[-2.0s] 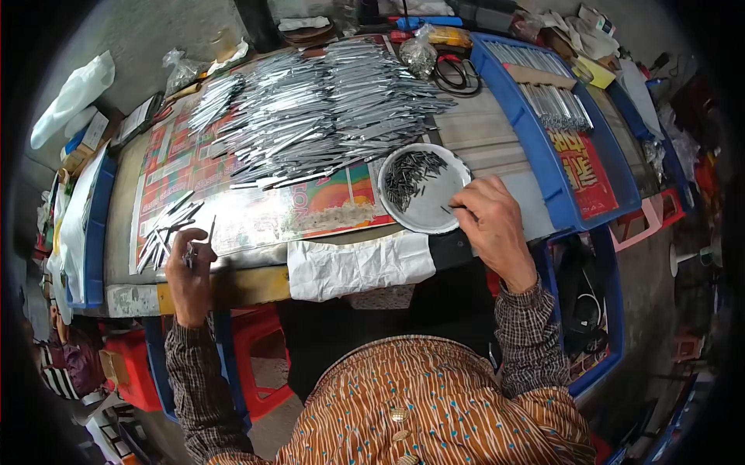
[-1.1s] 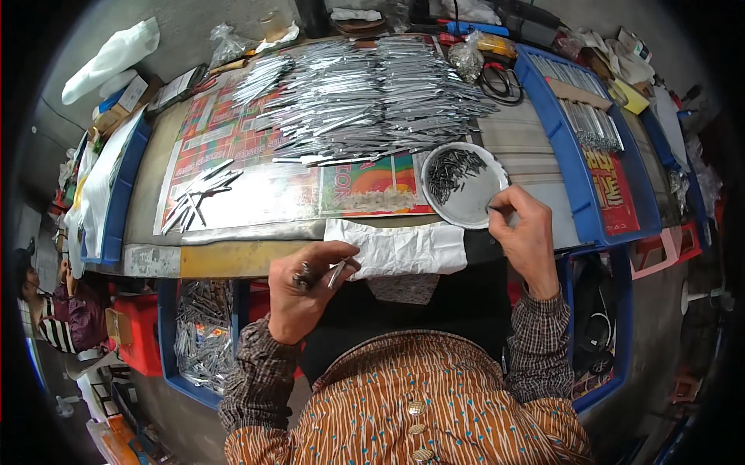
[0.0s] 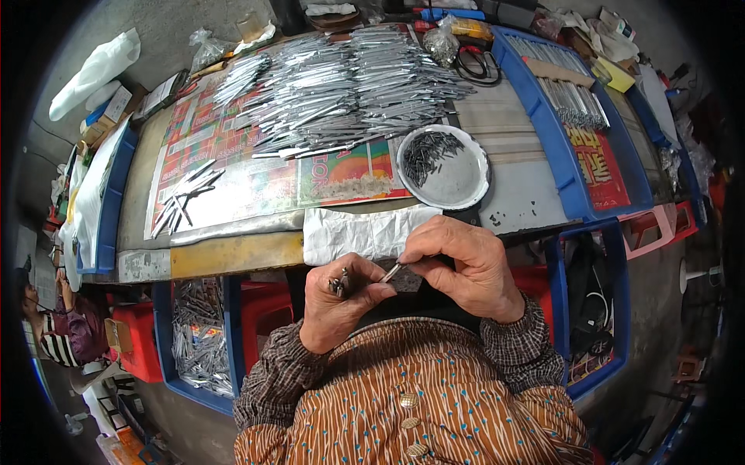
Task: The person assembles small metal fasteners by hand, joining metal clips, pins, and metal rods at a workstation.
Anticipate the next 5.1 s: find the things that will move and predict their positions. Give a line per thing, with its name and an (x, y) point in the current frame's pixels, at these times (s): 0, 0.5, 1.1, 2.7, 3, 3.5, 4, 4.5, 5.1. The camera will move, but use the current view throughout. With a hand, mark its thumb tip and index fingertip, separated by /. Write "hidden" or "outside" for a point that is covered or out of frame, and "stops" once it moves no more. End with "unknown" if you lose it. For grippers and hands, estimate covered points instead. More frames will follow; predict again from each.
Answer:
bundle of silver metal rods: (340, 284) (348, 288) (356, 293) (311, 274) (233, 249) (178, 215) (205, 184) (200, 181) (328, 263)
thin dark metal pin: (403, 263) (406, 263) (400, 277) (454, 160) (447, 157) (462, 173) (454, 180) (444, 187) (443, 229)
right hand: (417, 266)/(409, 256) (414, 267)/(408, 255) (419, 277)/(411, 268) (466, 167)/(465, 163) (459, 158)/(461, 161) (466, 177)/(467, 171) (454, 195)/(458, 189) (450, 199)/(449, 184) (444, 233)/(440, 223)

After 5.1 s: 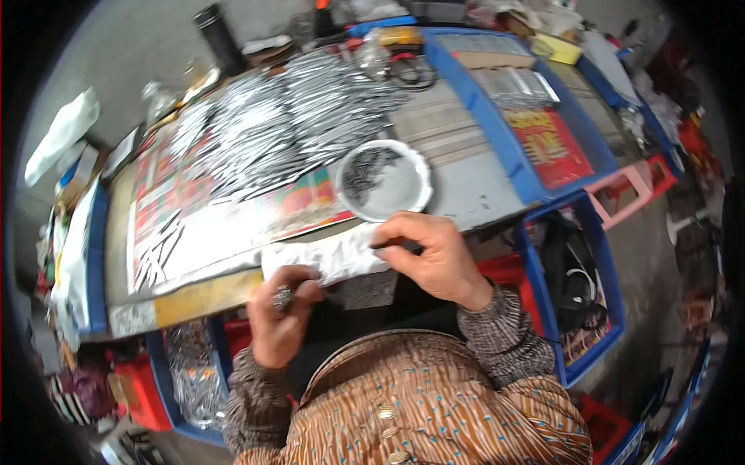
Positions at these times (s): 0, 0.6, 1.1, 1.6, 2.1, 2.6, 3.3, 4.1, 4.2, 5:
bundle of silver metal rods: (283, 298) (310, 309) (291, 316) (304, 311) (305, 312) (313, 316) (328, 312) (161, 286) (150, 282) (161, 274)
thin dark metal pin: (380, 245) (358, 256) (357, 258) (353, 256) (349, 259) (345, 268) (356, 267) (363, 250) (367, 248) (405, 189)
left hand: (306, 282)/(309, 279) (342, 298)/(339, 290) (332, 307)/(339, 306) (339, 298)/(327, 277) (339, 299)/(339, 296) (341, 301)/(340, 294) (347, 302)/(340, 290) (171, 274)/(172, 275) (154, 273)/(153, 273) (158, 272)/(154, 263)
right hand: (382, 249)/(376, 240) (357, 258)/(353, 250) (360, 261)/(357, 254) (353, 261)/(349, 252) (348, 263)/(344, 254) (346, 270)/(341, 264) (355, 267)/(354, 265) (362, 254)/(362, 251) (365, 251)/(364, 248) (404, 193)/(406, 188)

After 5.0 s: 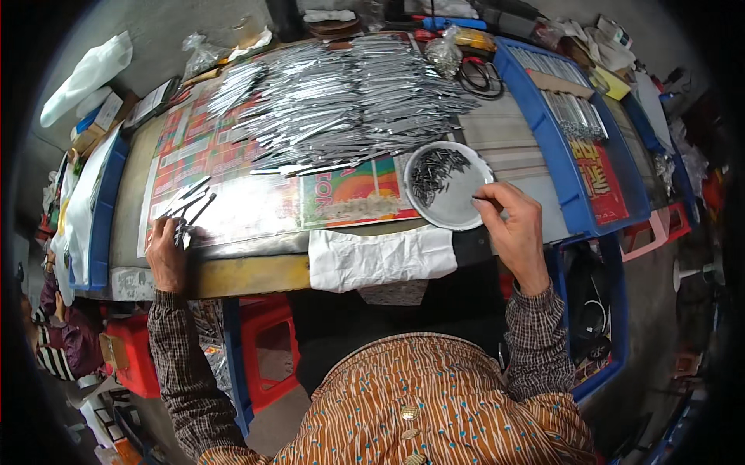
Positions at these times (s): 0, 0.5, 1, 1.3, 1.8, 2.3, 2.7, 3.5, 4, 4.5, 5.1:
bundle of silver metal rods: (183, 234) (200, 248) (282, 281) (343, 298) (372, 316) (369, 313) (378, 313) (194, 219) (201, 207) (208, 214) (236, 245)
thin dark metal pin: (480, 198) (447, 188) (468, 201) (443, 249) (423, 275) (412, 276) (417, 277) (427, 254) (458, 218) (457, 178) hidden
left hand: (180, 231)/(177, 220) (218, 236)/(219, 230) (316, 268)/(324, 265) (374, 287)/(380, 286) (398, 303)/(401, 298) (393, 301)/(398, 296) (395, 303)/(396, 293) (205, 215)/(201, 215) (198, 216)/(188, 211) (210, 218)/(198, 210) (255, 235)/(252, 229)
right hand: (479, 201)/(481, 197) (459, 188)/(457, 183) (471, 204)/(474, 200) (446, 251)/(441, 234) (425, 276)/(420, 267) (414, 279)/(411, 275) (418, 279)/(416, 275) (426, 257)/(425, 253) (455, 221)/(456, 217) (465, 180)/(463, 176) (459, 177)/(462, 177)

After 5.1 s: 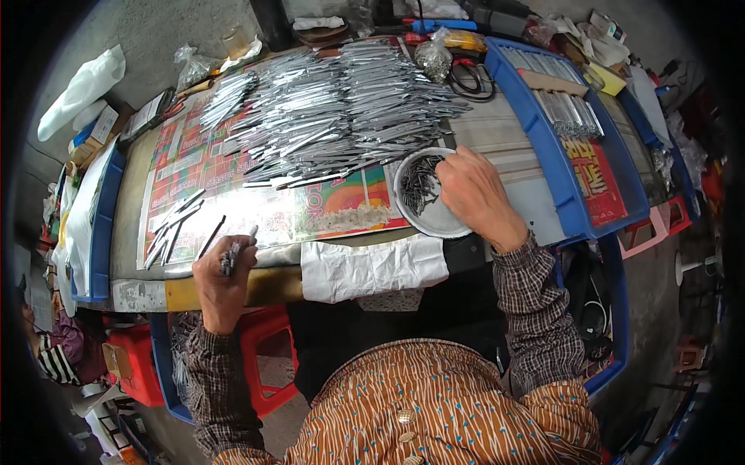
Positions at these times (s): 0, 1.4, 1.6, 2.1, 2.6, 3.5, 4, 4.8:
bundle of silver metal rods: (231, 257) (359, 313) (362, 312) (366, 306) (263, 233) (229, 109) (247, 80) (238, 96)
thin dark metal pin: hidden (410, 286) (408, 283) (407, 278) (420, 259) (432, 257) (428, 270) (427, 262)
left hand: (249, 247)/(245, 241) (397, 312)/(383, 306) (397, 309)/(383, 304) (388, 305)/(376, 296) (288, 221)/(293, 229) (244, 114)/(222, 112) (258, 78)/(238, 77) (229, 94)/(228, 92)
right hand: (451, 183)/(454, 183) (413, 285)/(405, 278) (410, 284)/(404, 278) (405, 281)/(403, 275) (416, 264)/(416, 254) (429, 256)/(432, 251) (424, 271)/(431, 263) (427, 263)/(428, 256)

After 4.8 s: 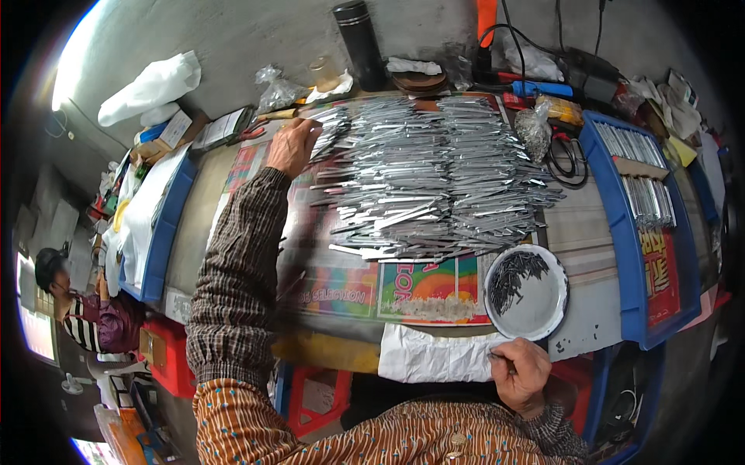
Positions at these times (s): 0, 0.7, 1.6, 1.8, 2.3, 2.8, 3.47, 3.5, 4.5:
thin dark metal pin: (497, 355) (505, 339) hidden hidden hidden (525, 323) (476, 374) (476, 374) (496, 348)
silver metal rod: hidden (300, 280) (382, 349) (402, 360) (414, 364) (443, 382) hidden hidden (447, 386)
left hand: (318, 132)/(316, 128) (295, 286)/(291, 280) (371, 348)/(378, 338) (389, 356)/(397, 349) (403, 361)/(406, 354) (432, 374)/(435, 366) unknown
right hand: (496, 354)/(499, 350) (502, 339)/(506, 336) (526, 296)/(527, 291) (519, 292)/(529, 294) (529, 291)/(534, 292) (528, 328)/(528, 315) (479, 376)/(477, 367) (479, 376)/(477, 367) (498, 354)/(499, 345)

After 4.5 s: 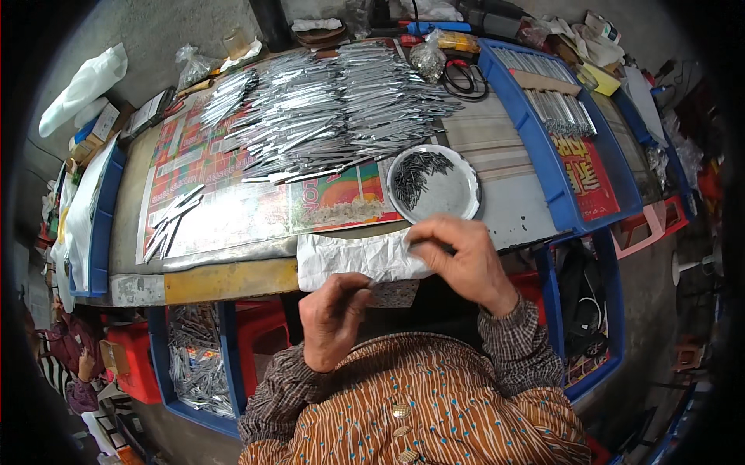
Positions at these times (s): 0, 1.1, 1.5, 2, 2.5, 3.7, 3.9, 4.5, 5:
thin dark metal pin: (413, 242) (439, 190) (444, 197) (440, 206) (423, 238) (386, 274) (384, 275) (389, 272) (414, 247)
silver metal rod: (368, 285) (229, 240) (189, 215) (200, 204) (245, 239) (363, 301) (366, 300) (367, 298) (359, 299)
left hand: (363, 291)/(362, 283) (224, 251)/(224, 247) (187, 219)/(184, 209) (198, 210)/(192, 207) (250, 242)/(246, 232) (371, 304)/(370, 298) (372, 301)/(368, 296) (374, 302)/(369, 297) (365, 301)/(360, 294)
right hand: (417, 248)/(416, 238) (446, 190)/(447, 189) (448, 199)/(451, 196) (445, 210)/(439, 198) (424, 242)/(424, 236) (387, 277)/(382, 269) (386, 279)/(385, 272) (392, 275)/(388, 269) (414, 254)/(412, 243)

